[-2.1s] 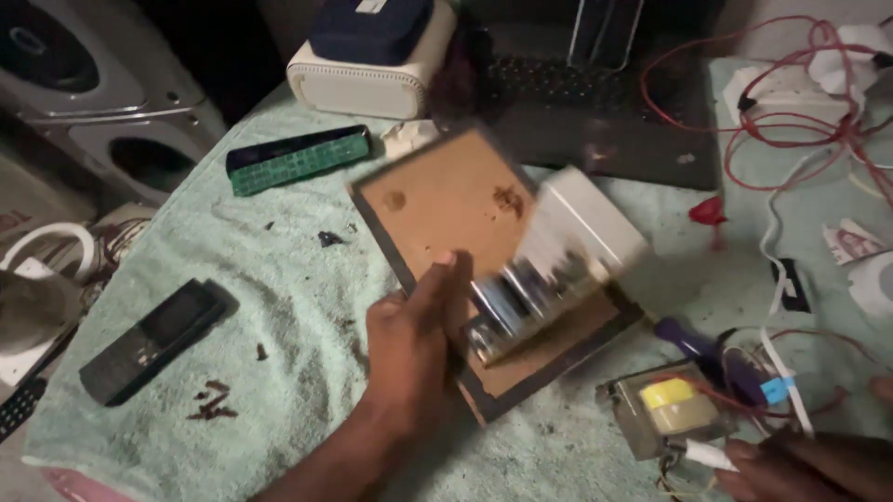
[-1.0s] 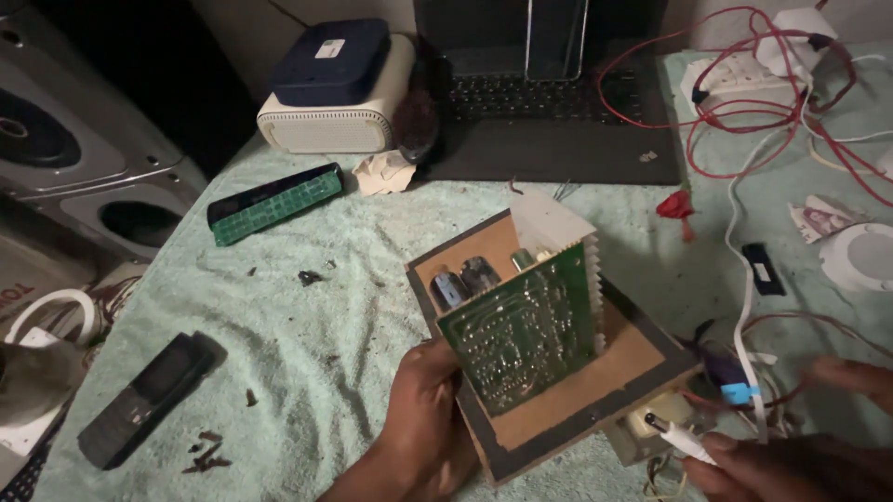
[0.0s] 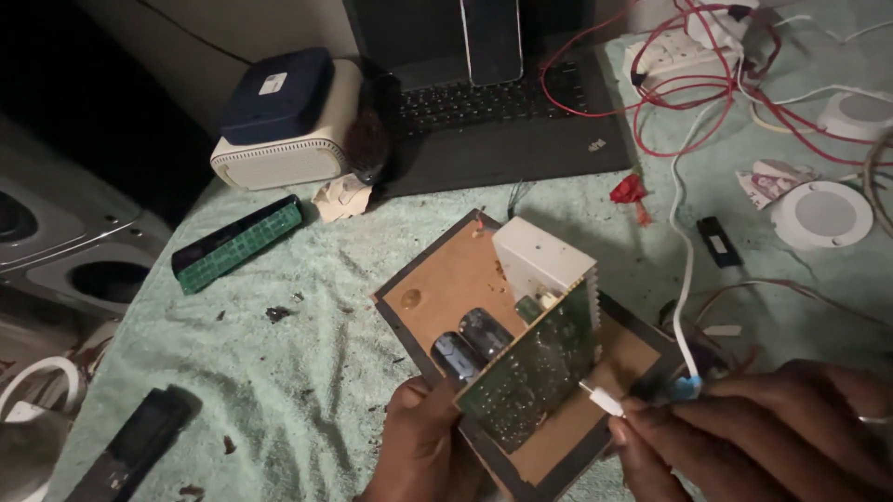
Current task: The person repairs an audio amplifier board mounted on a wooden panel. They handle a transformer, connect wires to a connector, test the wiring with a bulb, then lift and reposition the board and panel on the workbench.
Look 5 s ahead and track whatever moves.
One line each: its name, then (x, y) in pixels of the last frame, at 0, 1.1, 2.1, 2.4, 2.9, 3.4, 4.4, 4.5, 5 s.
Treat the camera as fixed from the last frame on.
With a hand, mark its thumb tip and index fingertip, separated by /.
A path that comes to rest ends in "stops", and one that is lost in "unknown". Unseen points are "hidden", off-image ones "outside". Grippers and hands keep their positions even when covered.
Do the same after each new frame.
wooden panel with amplifier board: (519, 356) (475, 327) (484, 323) (491, 325) (493, 326) (490, 329) (551, 365) (556, 366) (546, 370)
white corded soldering iron: (607, 402) hidden hidden (606, 398) (605, 396) (606, 395) (678, 412) (681, 403) (660, 389)
left hand: (464, 373)/(495, 360) (456, 363)/(474, 353) (473, 370)/(490, 380) (463, 366)/(483, 342) (464, 364)/(486, 343) (463, 364)/(481, 354) (492, 391)/(510, 372) (498, 394)/(516, 376) (503, 386)/(521, 358)
right hand: (634, 444)/(646, 420) (628, 418)/(647, 394) (646, 437)/(667, 429) (627, 422)/(647, 403) (627, 420)/(642, 401) (627, 418)/(646, 404) (683, 434)/(714, 411) (678, 433)/(712, 412) (678, 424)/(700, 407)

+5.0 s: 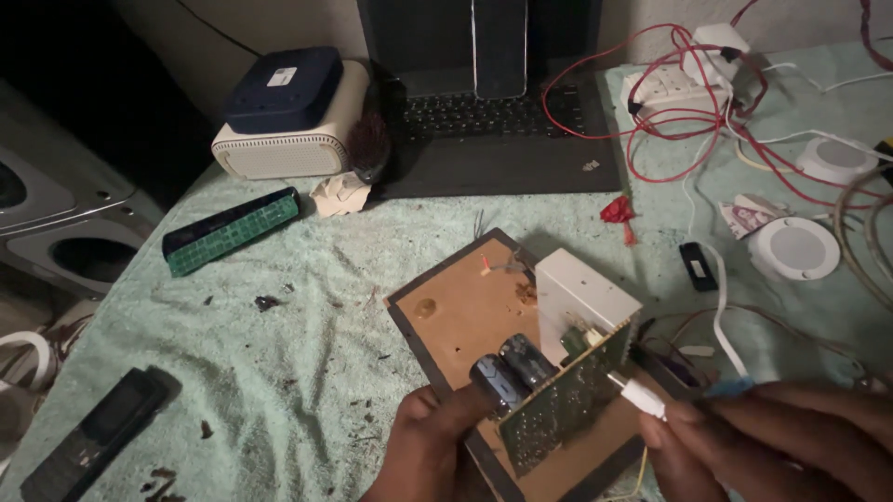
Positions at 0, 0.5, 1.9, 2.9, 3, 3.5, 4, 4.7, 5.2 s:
wooden panel with amplifier board: (533, 376) (523, 367) (521, 368) (522, 371) (523, 370) (421, 304) (433, 325) (416, 346) (438, 365)
white corded soldering iron: (643, 399) (637, 389) (639, 398) (643, 399) (643, 398) (714, 409) (627, 406) hidden hidden
left hand: (491, 389)/(510, 364) (484, 392)/(500, 370) (486, 392)/(504, 371) (489, 391)/(504, 375) (488, 390)/(502, 372) (409, 351)/(415, 385) (429, 372)/(432, 394) (420, 389)/(422, 379) (412, 432)/(392, 333)
right hand: (658, 434)/(680, 417) (657, 425)/(684, 406) (663, 419)/(700, 421) (662, 418)/(697, 417) (659, 429)/(690, 416) (708, 420)/(771, 435) (648, 432)/(662, 409) (671, 463)/(645, 422) (643, 471)/(662, 466)

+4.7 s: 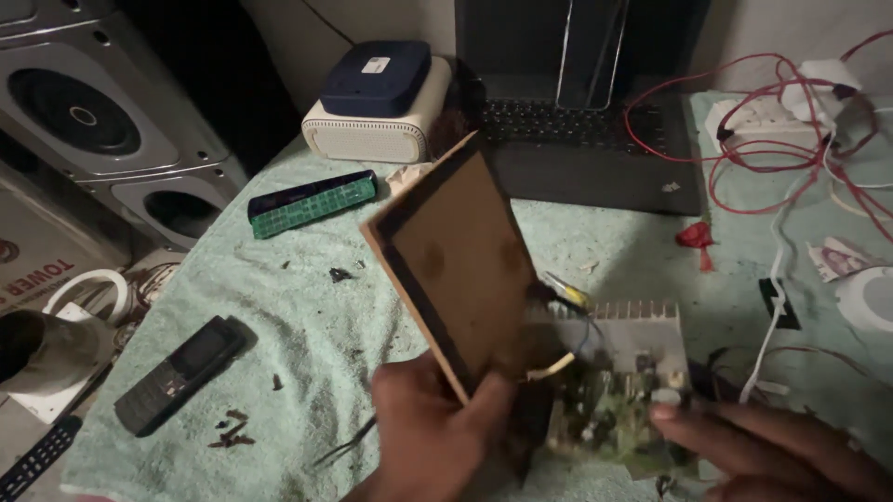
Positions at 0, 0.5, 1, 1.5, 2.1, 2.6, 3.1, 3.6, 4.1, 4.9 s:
wooden panel with amplifier board: (502, 328) (513, 351) (555, 349) (542, 358) (554, 356) (585, 362) (582, 364) (567, 370) (561, 369) (598, 376)
white corded soldering iron: hidden hidden (719, 481) outside (726, 443) (694, 456) (658, 470) hidden hidden hidden
left hand: (504, 369)/(503, 360) (505, 406)/(487, 310) (511, 365)/(530, 307) (506, 410)/(535, 297) (556, 483)/(501, 262) (534, 500)/(504, 270) outside/(509, 275) outside/(512, 281) outside/(503, 283) outside/(518, 289)
right hand: (746, 490)/(718, 444) (707, 494)/(727, 493) (738, 462)/(710, 445) (711, 488)/(718, 476) (740, 457)/(757, 434) (692, 462)/(682, 435) (675, 463)/(685, 451) (677, 483)/(693, 481) (694, 485)/(691, 469) (696, 478)/(690, 453)

